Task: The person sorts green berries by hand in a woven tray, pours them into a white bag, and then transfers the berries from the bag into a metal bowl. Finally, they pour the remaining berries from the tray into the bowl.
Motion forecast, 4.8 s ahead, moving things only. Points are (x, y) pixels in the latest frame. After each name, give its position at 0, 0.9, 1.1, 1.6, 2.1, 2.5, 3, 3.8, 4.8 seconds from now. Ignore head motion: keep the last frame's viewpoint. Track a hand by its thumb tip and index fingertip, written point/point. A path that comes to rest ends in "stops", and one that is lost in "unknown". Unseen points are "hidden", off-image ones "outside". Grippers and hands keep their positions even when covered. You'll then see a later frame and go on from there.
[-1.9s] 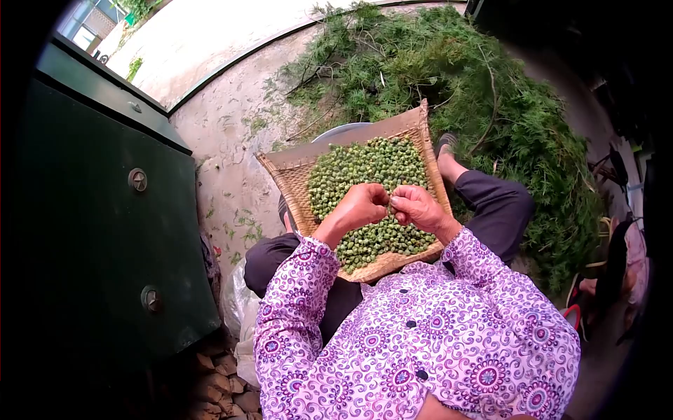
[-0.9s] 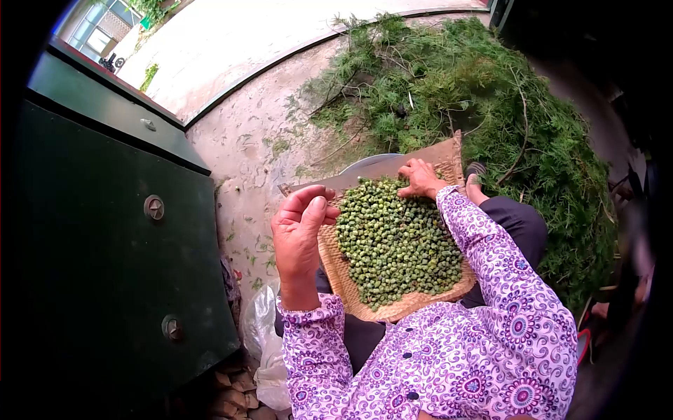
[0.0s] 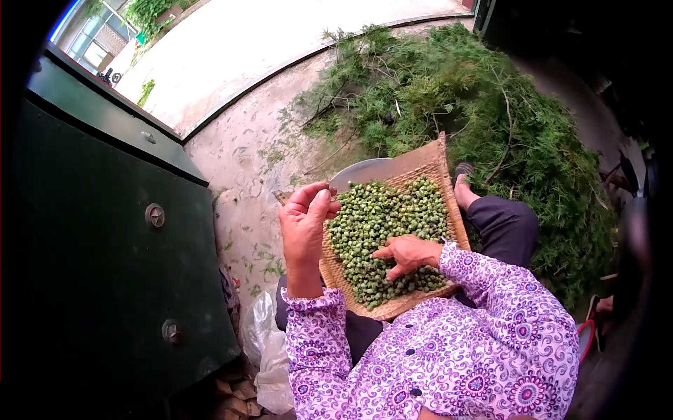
left hand: (324, 192)/(327, 185) (311, 197)/(315, 188) (315, 197)/(320, 188) (306, 200)/(309, 191) (297, 200)/(301, 189) (308, 197)/(312, 189) (319, 196)/(323, 189) (327, 193)/(331, 186) (325, 197)/(327, 190)
right hand: (392, 278)/(378, 254) (341, 235)/(342, 215) (345, 252)/(343, 235) (343, 213)/(343, 188) (331, 243)/(325, 224) (356, 210)/(359, 193) (375, 223)/(378, 213) (390, 210)/(388, 194) (383, 195)/(381, 187)

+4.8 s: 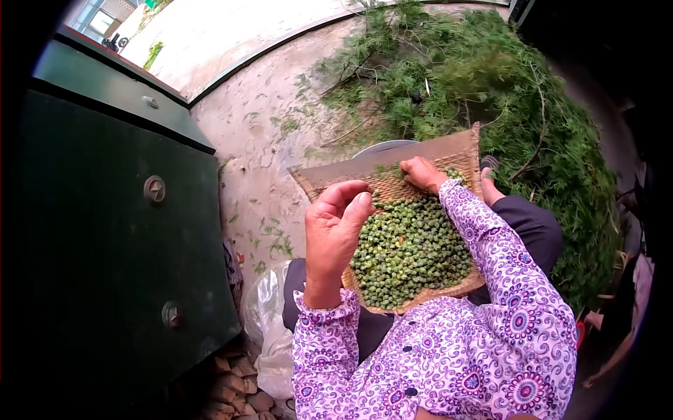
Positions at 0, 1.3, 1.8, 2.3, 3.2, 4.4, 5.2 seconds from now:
right hand: (409, 181)/(407, 172) (397, 186)/(397, 183) (362, 196)/(361, 196) (386, 173)/(384, 168) (398, 189)/(400, 187) (395, 174)/(405, 154) (382, 181)/(377, 166)

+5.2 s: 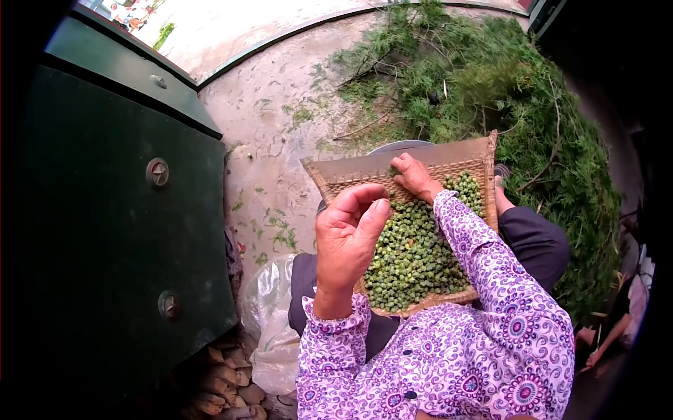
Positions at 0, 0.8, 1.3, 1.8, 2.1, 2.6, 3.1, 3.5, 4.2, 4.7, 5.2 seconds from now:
woven tray of green berries: (412, 220) (412, 220) (412, 220) (412, 220) (420, 230) (418, 211) (429, 215) (436, 198) (441, 217) (439, 222) (439, 213)
left hand: (385, 205)/(383, 188) (386, 203)/(385, 188) (386, 207)/(384, 190) (381, 202)/(379, 190) (352, 214)/(342, 203) (354, 260)/(344, 254) (360, 261)/(355, 258) (364, 252)/(354, 249) (372, 265)/(362, 263) (371, 267)/(363, 261) (368, 259)/(360, 257)
right hand: (397, 180)/(393, 165) (405, 181)/(417, 169) (396, 181)/(408, 164) (413, 123)/(415, 118) (489, 184)/(506, 160) (496, 216)/(504, 208) (507, 228)/(514, 217) (516, 208)/(523, 201) (516, 226)/(521, 218) (516, 229)/(522, 221) (518, 221)/(524, 218)

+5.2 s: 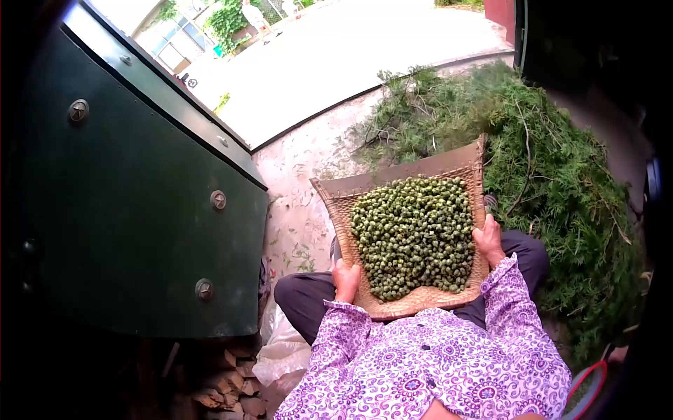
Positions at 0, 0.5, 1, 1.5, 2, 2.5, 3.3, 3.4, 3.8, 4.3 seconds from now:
woven tray of green berries: (409, 230) (410, 232) (401, 227) (401, 236) (401, 237) (403, 237) (398, 240) stops
left hand: (353, 265)/(348, 264) (353, 264)/(347, 265) (346, 265)/(338, 259) (350, 265)/(343, 264) (354, 267)/(346, 268) (354, 262)/(340, 254) (285, 209)/(286, 205) (271, 208)/(278, 206) (268, 196)/(280, 191) (279, 186)/(293, 180)
right hand: (478, 226)/(485, 224) (478, 227)/(484, 220) (470, 224)/(477, 217) (460, 230)/(467, 224) (458, 233)/(465, 227) (459, 236)/(464, 223) (459, 244)/(461, 235) (460, 243)/(461, 235) (460, 241)/(461, 230) (432, 205)/(437, 194)

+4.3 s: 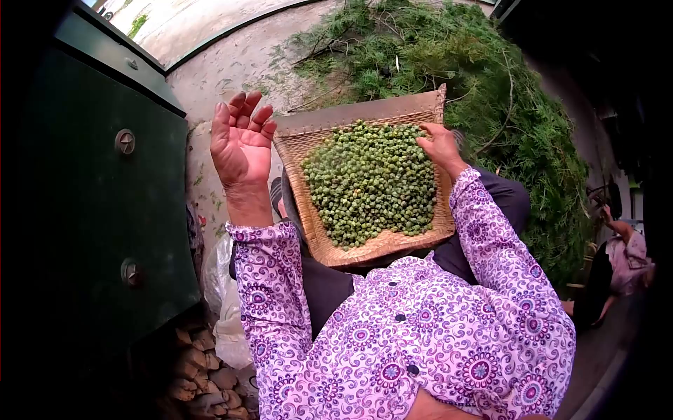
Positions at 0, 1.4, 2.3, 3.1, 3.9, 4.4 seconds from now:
left hand: (218, 106)/(242, 95) (376, 145)/(376, 139) (379, 180)/(376, 175) (387, 187)/(381, 182) (354, 166)/(353, 163) (384, 180)/(378, 166)
right hand: (419, 138)/(423, 125) (375, 131)/(374, 134) (396, 199)/(396, 195) (388, 185)/(385, 185) (364, 183)/(364, 181) (382, 166)/(379, 171)

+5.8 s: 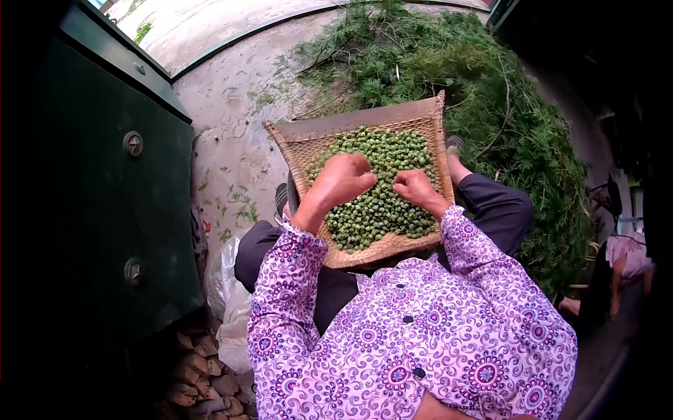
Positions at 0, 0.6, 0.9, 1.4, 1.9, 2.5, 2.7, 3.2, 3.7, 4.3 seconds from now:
left hand: (373, 177)/(367, 171) (370, 177)/(365, 168) (344, 139)/(343, 135) (271, 107)/(281, 103) (274, 107)/(284, 102) (302, 106)/(312, 106) unknown
right hand: (396, 186)/(397, 185) (387, 188)/(388, 190) (485, 130)/(492, 124) (402, 142)/(408, 125) (383, 155)/(391, 142) (364, 211)/(367, 184) (364, 233)/(361, 206) (412, 189)/(429, 168) (378, 204)/(390, 169) (381, 163)/(385, 141)

